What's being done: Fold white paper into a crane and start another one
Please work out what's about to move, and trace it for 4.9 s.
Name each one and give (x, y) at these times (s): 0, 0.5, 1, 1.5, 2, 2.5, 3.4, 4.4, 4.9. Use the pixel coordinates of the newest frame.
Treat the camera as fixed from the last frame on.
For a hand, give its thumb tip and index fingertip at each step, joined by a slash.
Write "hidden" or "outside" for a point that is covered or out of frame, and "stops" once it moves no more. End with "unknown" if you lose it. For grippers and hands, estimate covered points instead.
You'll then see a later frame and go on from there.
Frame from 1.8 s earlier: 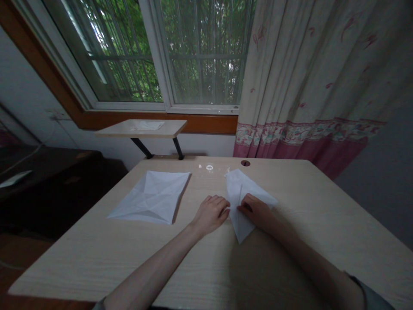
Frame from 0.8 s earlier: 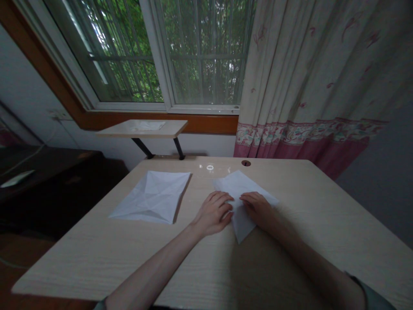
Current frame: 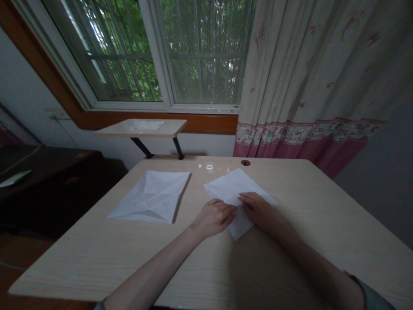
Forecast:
folded white paper: (239, 198) (235, 196) (234, 193) (233, 192) (233, 189) (232, 185) (232, 185) (230, 190) (228, 192)
left hand: (233, 216)/(239, 210) (233, 212)/(231, 204) (235, 222)/(229, 199) (235, 219)/(233, 210) (226, 207)/(226, 206) (221, 201)/(222, 201) (220, 199)/(220, 201) (232, 214)/(232, 209) (233, 218)/(233, 207)
right hand: (247, 204)/(238, 199) (247, 205)/(238, 201) (244, 207)/(236, 202) (247, 206)/(237, 201) (244, 203)/(238, 202) (246, 201)/(243, 199) (254, 188)/(252, 193) (246, 195)/(253, 186) (243, 197)/(258, 179)

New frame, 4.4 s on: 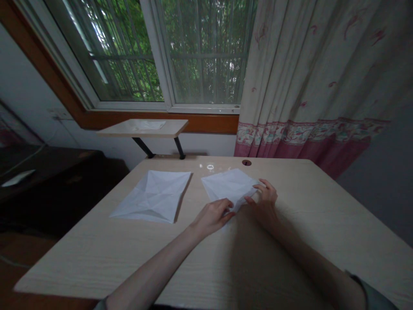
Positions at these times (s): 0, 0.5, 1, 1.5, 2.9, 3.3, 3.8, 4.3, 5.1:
right hand: (247, 195)/(254, 186) (245, 197)/(259, 179) (245, 197)/(254, 182) (246, 200)/(239, 192) (247, 202)/(236, 198) (250, 202)/(246, 201) (247, 200)/(248, 205) (247, 202)/(248, 207) (245, 210)/(248, 214)

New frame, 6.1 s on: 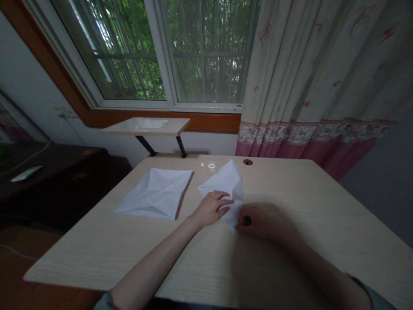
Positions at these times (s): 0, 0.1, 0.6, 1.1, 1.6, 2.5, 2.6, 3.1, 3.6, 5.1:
left hand: (229, 208)/(235, 203) (229, 209)/(235, 203) (228, 209)/(235, 204) (228, 209)/(235, 204) (229, 210)/(235, 204) (236, 232)/(239, 208) (236, 237)/(240, 209) (237, 226)/(236, 209) (228, 200)/(224, 195) (227, 208)/(235, 202)
right hand: (241, 228)/(244, 227) (240, 230)/(243, 228) (239, 231)/(243, 231) (246, 203)/(252, 216) (249, 204)/(244, 200) (248, 196)/(243, 194) (248, 196)/(244, 195) (252, 194)/(247, 198) (250, 194)/(248, 198) (245, 202)/(239, 192)

